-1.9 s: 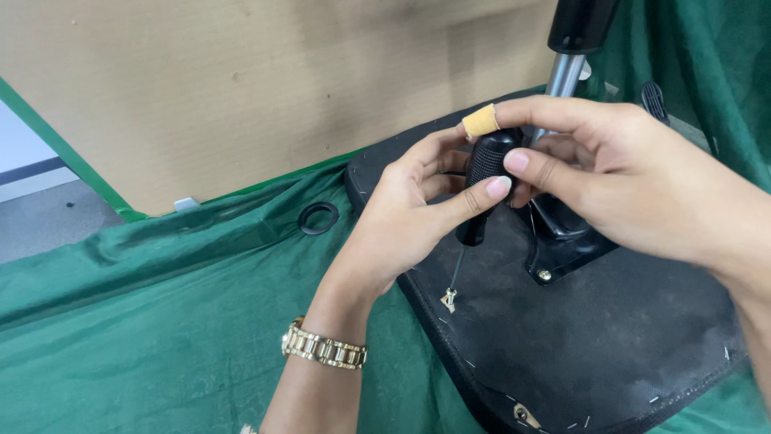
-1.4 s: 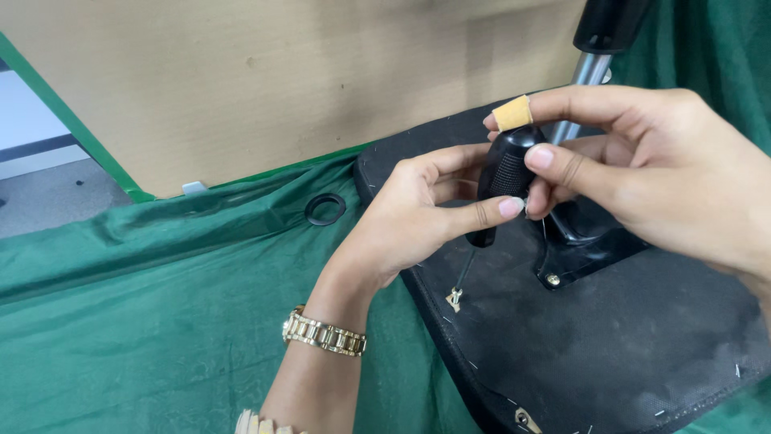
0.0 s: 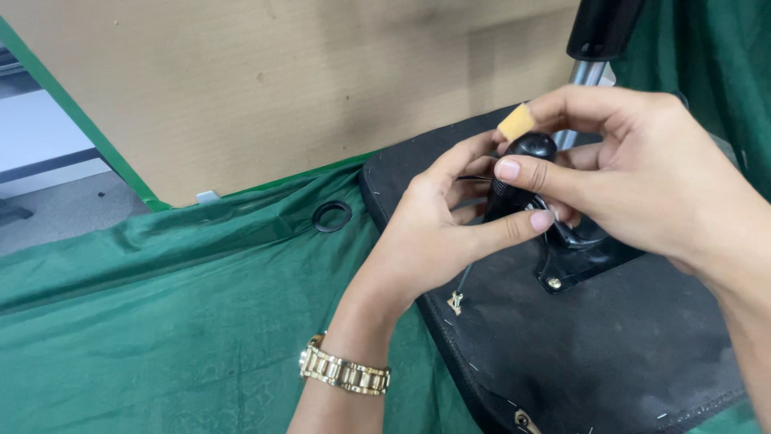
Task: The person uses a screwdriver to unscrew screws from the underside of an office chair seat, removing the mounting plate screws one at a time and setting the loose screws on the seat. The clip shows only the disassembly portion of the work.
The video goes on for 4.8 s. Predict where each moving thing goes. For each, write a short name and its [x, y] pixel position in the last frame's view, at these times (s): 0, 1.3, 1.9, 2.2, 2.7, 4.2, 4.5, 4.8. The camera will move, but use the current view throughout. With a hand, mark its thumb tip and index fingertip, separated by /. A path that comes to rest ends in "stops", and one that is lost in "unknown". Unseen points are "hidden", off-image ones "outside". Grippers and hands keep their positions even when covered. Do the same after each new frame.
small metal screw: [457, 298] [459, 298] [469, 291] [486, 288] [470, 285] [455, 304] [452, 303] [450, 299]
left hand: [550, 220]/[499, 128] [538, 219]/[524, 173] [529, 226]/[525, 197] [522, 221]/[508, 187] [523, 213]/[522, 178] [519, 225]/[524, 189] [525, 224]/[525, 189] [520, 233]/[504, 159]
right hand: [514, 165]/[510, 135] [529, 190]/[518, 146] [503, 209]/[502, 174] [521, 194]/[487, 158] [517, 191]/[497, 148] [525, 189]/[516, 152] [515, 192]/[503, 147] [512, 196]/[521, 157]

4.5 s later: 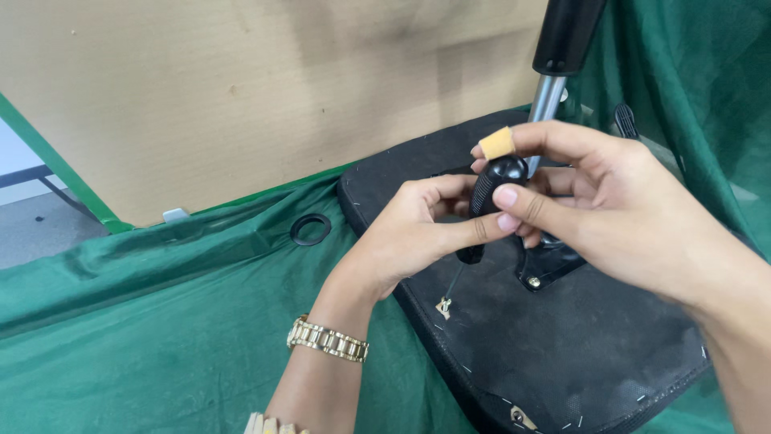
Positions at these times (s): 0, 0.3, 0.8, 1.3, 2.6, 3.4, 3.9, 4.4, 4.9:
black-handled screwdriver: [483, 221] [484, 221] [474, 213] [476, 212] [469, 214] [473, 218] [474, 217] [480, 203] [483, 206]
left hand: [512, 222]/[506, 190] [509, 230]/[486, 162] [495, 225]/[488, 188] [498, 220]/[491, 175] [493, 216]/[482, 175] [482, 215]/[473, 169] [478, 206]/[466, 167] [480, 183]/[480, 148] [474, 189]/[483, 149]
right hand: [502, 191]/[487, 150] [497, 196]/[503, 159] [496, 197]/[489, 146] [496, 193]/[480, 145] [482, 190]/[473, 149] [492, 185]/[480, 152] [499, 176]/[483, 146] [494, 154]/[479, 130] [496, 160]/[487, 138]

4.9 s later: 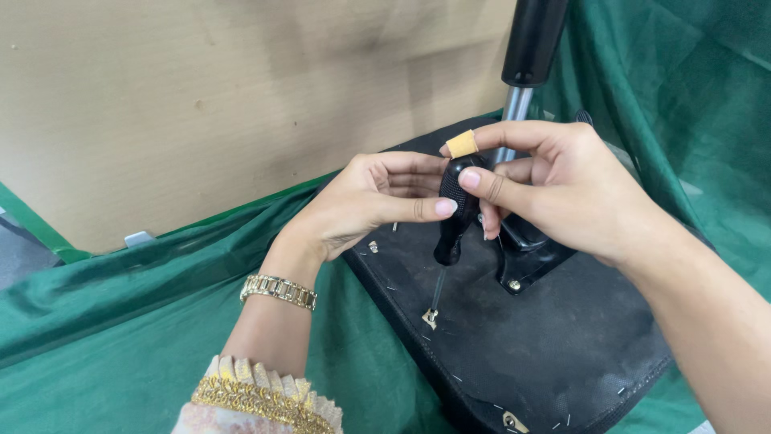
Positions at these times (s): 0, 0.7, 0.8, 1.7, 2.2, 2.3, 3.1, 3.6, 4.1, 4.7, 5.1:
left hand: [444, 208]/[452, 168] [451, 211]/[461, 176] [449, 211]/[463, 175] [460, 232]/[470, 206] [464, 235]/[475, 207] [466, 234]/[476, 208] [467, 241]/[477, 216] [468, 241]/[477, 213] [467, 237]/[477, 211] [466, 233]/[475, 206] [467, 252]/[461, 225]
right hand: [463, 179]/[453, 159] [463, 193]/[459, 160] [468, 187]/[445, 156] [464, 188]/[438, 150] [460, 191]/[438, 146] [457, 190]/[449, 144] [464, 186]/[439, 167] [459, 190]/[435, 166] [454, 190]/[435, 165] [458, 192]/[448, 164] [465, 191]/[453, 161]

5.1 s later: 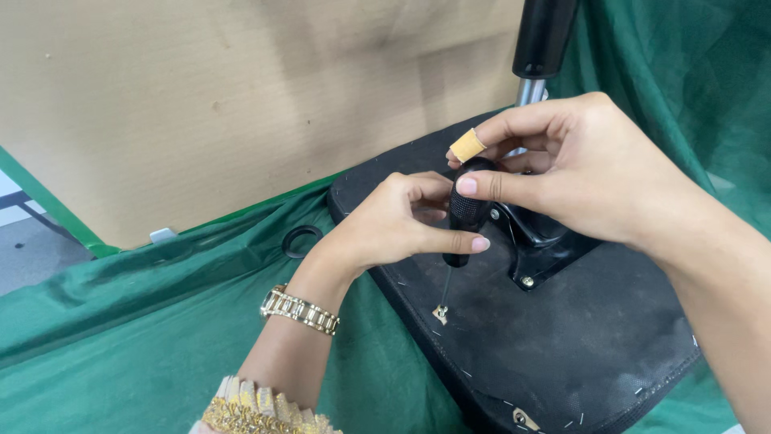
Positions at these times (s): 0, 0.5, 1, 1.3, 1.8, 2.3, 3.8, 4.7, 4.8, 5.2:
left hand: [478, 248]/[471, 221] [483, 245]/[478, 198] [471, 235]/[466, 190] [470, 212]/[467, 169] [470, 220]/[467, 183] [468, 218]/[461, 184] [464, 208]/[468, 139] [455, 203]/[456, 128] [454, 200]/[456, 142] [461, 212]/[455, 170]
right hand: [475, 186]/[463, 156] [465, 194]/[459, 160] [470, 193]/[467, 154] [467, 192]/[479, 158] [462, 189]/[471, 155] [465, 190]/[464, 157] [467, 186]/[471, 155] [466, 185]/[448, 156] stops

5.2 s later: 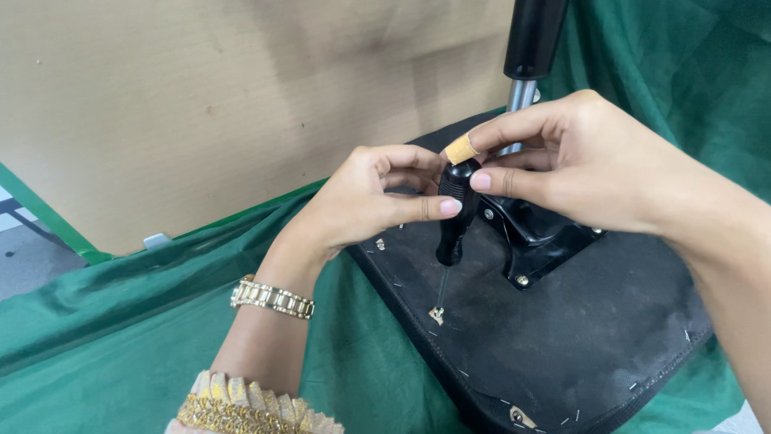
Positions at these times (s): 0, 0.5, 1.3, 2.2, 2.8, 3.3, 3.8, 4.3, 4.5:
black-handled screwdriver: [455, 223] [453, 221] [445, 230] [446, 231] [442, 229] [450, 231] [445, 232] [445, 233] [436, 231]
left hand: [459, 212]/[453, 171] [466, 212]/[459, 173] [460, 226]/[444, 173] [457, 221]/[444, 171] [463, 225]/[439, 174] [478, 231]/[457, 185] [470, 229]/[452, 183] [468, 232]/[458, 196] [461, 218]/[442, 202]
right hand: [469, 183]/[448, 153] [469, 183]/[452, 151] [458, 199]/[458, 168] [451, 195]/[443, 167] [448, 197]/[456, 167] [463, 200]/[460, 171] [457, 201]/[453, 165] [450, 204]/[456, 171] [447, 200]/[423, 165]

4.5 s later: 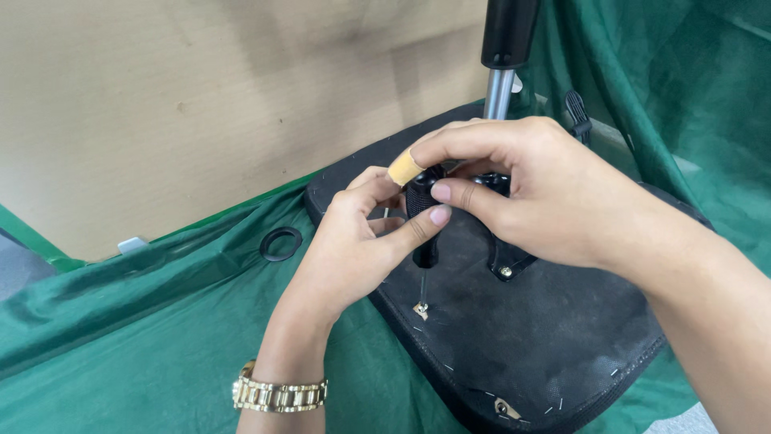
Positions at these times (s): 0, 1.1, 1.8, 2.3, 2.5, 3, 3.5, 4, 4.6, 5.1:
black-handled screwdriver: [424, 227] [443, 232] [440, 235] [436, 235] [434, 239] [435, 236] [446, 240] [438, 235] [428, 235] [437, 230]
left hand: [449, 212]/[429, 194] [462, 225]/[454, 193] [464, 224]/[438, 183] [461, 222]/[442, 185] [455, 223]/[436, 180] [454, 228]/[439, 189] [474, 233]/[458, 198] [473, 218]/[440, 202] [462, 221]/[451, 185] [462, 217]/[443, 174]
right hand: [435, 196]/[408, 160] [431, 207]/[425, 178] [432, 209]/[435, 177] [429, 203]/[427, 173] [440, 206]/[413, 180] [446, 212]/[420, 180] [456, 219]/[444, 183] [463, 197]/[427, 173] [433, 209]/[413, 180] [437, 197]/[426, 165]

